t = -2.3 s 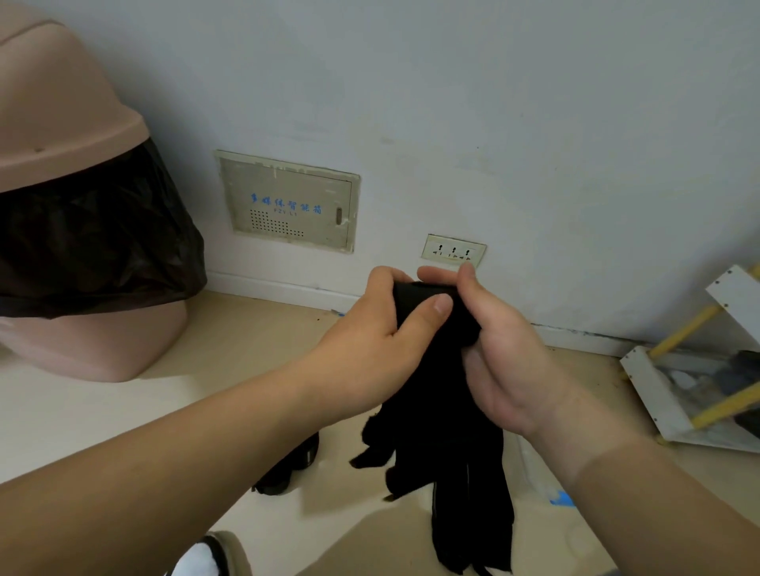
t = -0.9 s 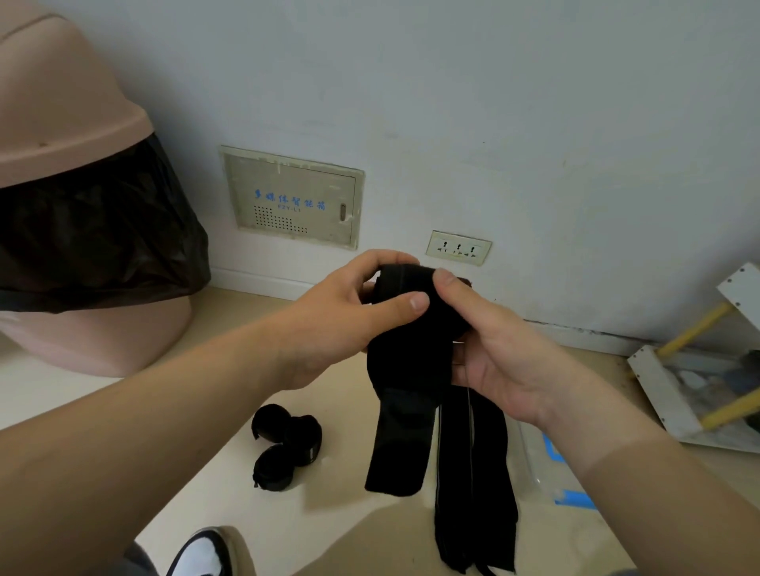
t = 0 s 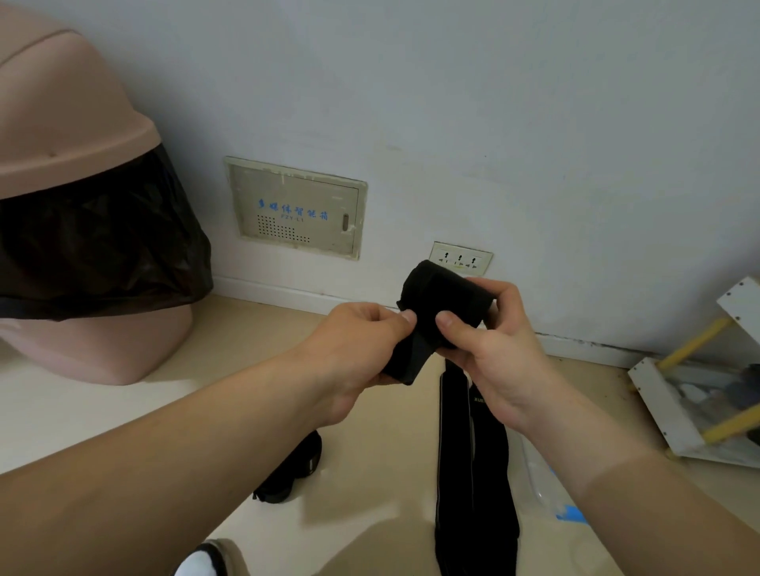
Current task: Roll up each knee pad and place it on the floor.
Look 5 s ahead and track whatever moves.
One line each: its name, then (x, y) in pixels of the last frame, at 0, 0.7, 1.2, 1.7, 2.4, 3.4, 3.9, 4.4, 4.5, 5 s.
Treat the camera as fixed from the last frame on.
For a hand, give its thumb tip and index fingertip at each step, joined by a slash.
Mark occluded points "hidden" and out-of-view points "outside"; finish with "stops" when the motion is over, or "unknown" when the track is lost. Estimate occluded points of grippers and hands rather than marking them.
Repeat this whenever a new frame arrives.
black knee pad with white logo: (433, 309) (387, 316) (428, 333) (447, 330) (452, 347) (446, 441) (376, 512) (327, 495) (326, 497) (311, 500)
left hand: (410, 315)/(411, 339) (413, 313)/(396, 328) (417, 369)/(409, 310) (409, 358)/(442, 313) (440, 414)/(452, 318) (454, 509)/(465, 420) (386, 541)/(363, 491) (320, 513)/(317, 475) (322, 515)/(316, 478) (434, 531)/(421, 513)
right hand: (435, 321)/(457, 290) (373, 355)/(408, 318) (412, 365)/(415, 319) (413, 341)/(437, 309) (420, 327)/(423, 328) (426, 460)/(425, 409) (393, 470)/(411, 443) (379, 495)/(382, 506) (390, 503)/(393, 518) (465, 515)/(474, 509)

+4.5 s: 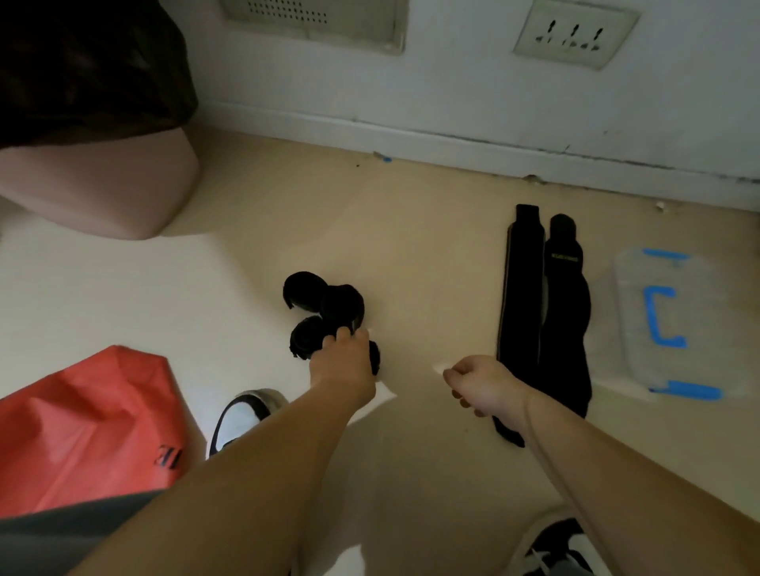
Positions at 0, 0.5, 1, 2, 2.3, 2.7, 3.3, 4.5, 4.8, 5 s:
black knee pad with white logo: (372, 357) (355, 361) stops
black knee pad with grey edging: (520, 315) (520, 315) (565, 319) (611, 433) (549, 425) hidden outside outside (679, 206) (681, 218)
left hand: (368, 377)/(358, 340) (495, 398)/(479, 378) (523, 386)/(517, 387) (493, 383)/(539, 373) (475, 103)/(481, 207) (644, 192)/(629, 199) (745, 313)/(736, 284) (627, 232)/(670, 246) (573, 125)/(643, 138) (599, 74)/(631, 134)
right hand: (446, 370)/(448, 383) (533, 384)/(542, 376) (550, 396)/(545, 386) (570, 285)/(532, 286) (537, 401)/(441, 320) (612, 139)/(458, 150) outside (718, 22)/(642, 76) (609, 82)/(544, 154) (625, 70)/(540, 183)

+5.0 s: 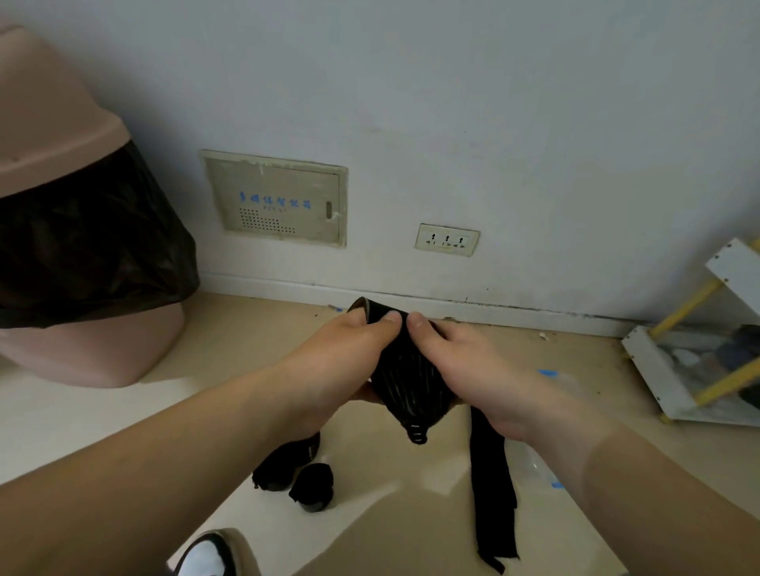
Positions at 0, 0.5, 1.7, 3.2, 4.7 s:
black knee pad with grey edging: (407, 368) (453, 368) (420, 416) (422, 373) (402, 400)
left hand: (398, 313)/(419, 330) (406, 347)/(431, 312) (385, 330)/(429, 313) (392, 313)/(421, 297) (398, 297)/(414, 321)
right hand: (408, 310)/(390, 349) (438, 301)/(412, 340) (435, 319)/(432, 318) (442, 311)/(426, 301) (437, 314)/(415, 298)

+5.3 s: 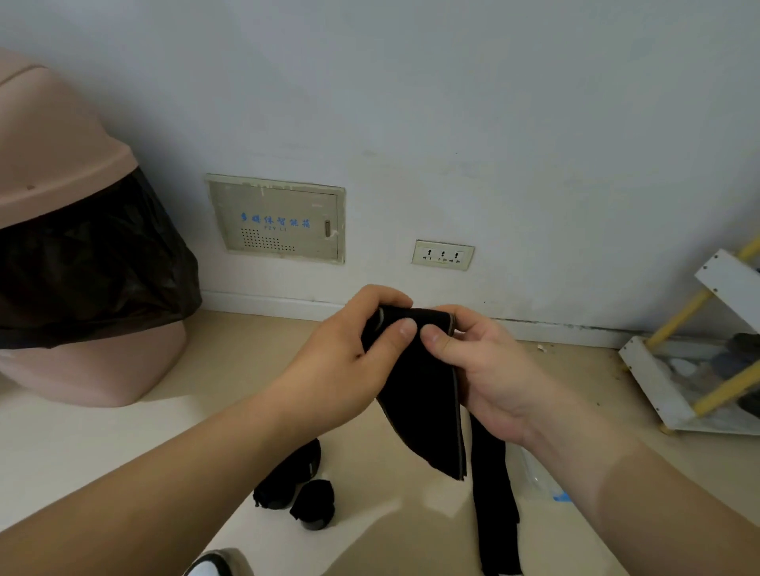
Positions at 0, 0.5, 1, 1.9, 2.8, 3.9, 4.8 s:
black knee pad with grey edging: (422, 386) (391, 389) (404, 398) (404, 384) (410, 378) (400, 347) (417, 324)
left hand: (407, 322)/(415, 309) (398, 308)/(403, 308) (417, 329)/(410, 315) (399, 294)/(409, 318) (398, 313)/(401, 318) (400, 314)/(383, 301) (383, 324)/(413, 332)
right hand: (420, 331)/(410, 320) (411, 330)/(398, 322) (411, 340)/(415, 319) (408, 343)/(405, 320) (429, 297)/(388, 322) (413, 311)/(387, 327) (402, 337)/(432, 337)

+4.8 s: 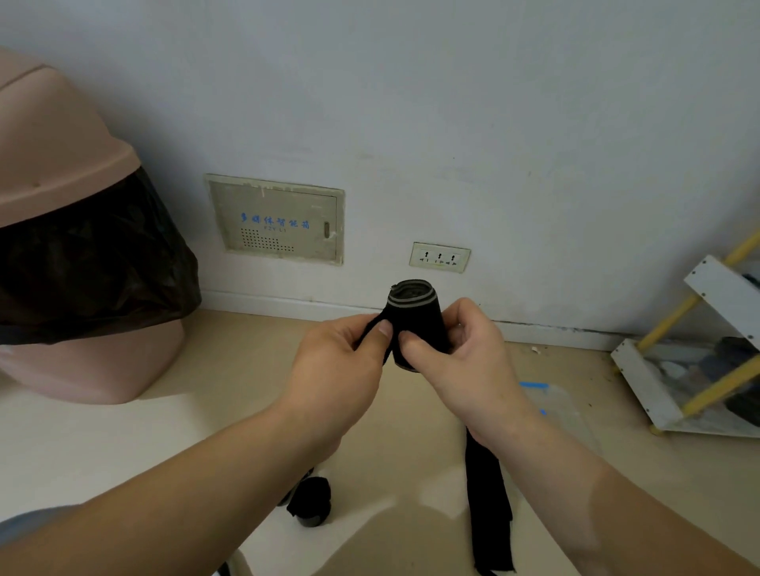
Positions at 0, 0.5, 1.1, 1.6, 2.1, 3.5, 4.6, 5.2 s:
black knee pad with grey edging: (414, 323) (367, 327) (365, 372) (425, 433) (373, 468) (338, 423) stops
black knee pad with yellow lettering: (488, 485) (488, 485) (488, 485) (488, 485) hidden (468, 449) (450, 439) (490, 456)
left hand: (382, 323)/(410, 330) (401, 323)/(386, 324) (384, 387)/(387, 361) (445, 479)/(445, 435) (372, 463)/(357, 461) (455, 501)/(447, 495) (451, 469)/(424, 444) (504, 417)/(519, 396)
right hand: (400, 335)/(429, 336) (380, 382)/(365, 352) (361, 429)/(370, 368) (433, 474)/(434, 431) (383, 466)/(394, 452) (476, 494)/(471, 518) (444, 398)/(430, 419) (485, 307)/(485, 315)

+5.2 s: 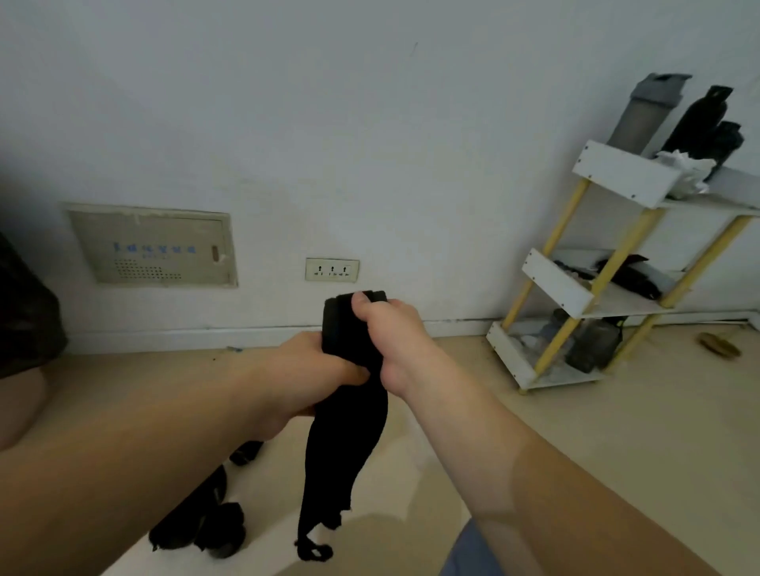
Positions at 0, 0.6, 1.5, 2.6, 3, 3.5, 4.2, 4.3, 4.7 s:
black knee pad with yellow lettering: (348, 410) (302, 369) (319, 386) (315, 369) (323, 365) (287, 383) (297, 396) (287, 394) (287, 377)
left hand: (362, 380)/(374, 363) (315, 318)/(318, 336) (325, 305)/(336, 321) (294, 329)/(320, 326) (302, 329)/(321, 324) (292, 311)/(309, 315) (284, 312)/(296, 315) (280, 311)/(295, 310) (281, 301)/(303, 284)
right hand: (348, 300)/(352, 307) (302, 309)/(293, 340) (329, 314)/(315, 321) (332, 327)/(333, 326) (331, 312)/(327, 311) (324, 313)/(307, 320) (327, 318)/(315, 312) (322, 319)/(308, 315) (316, 311)/(305, 294)

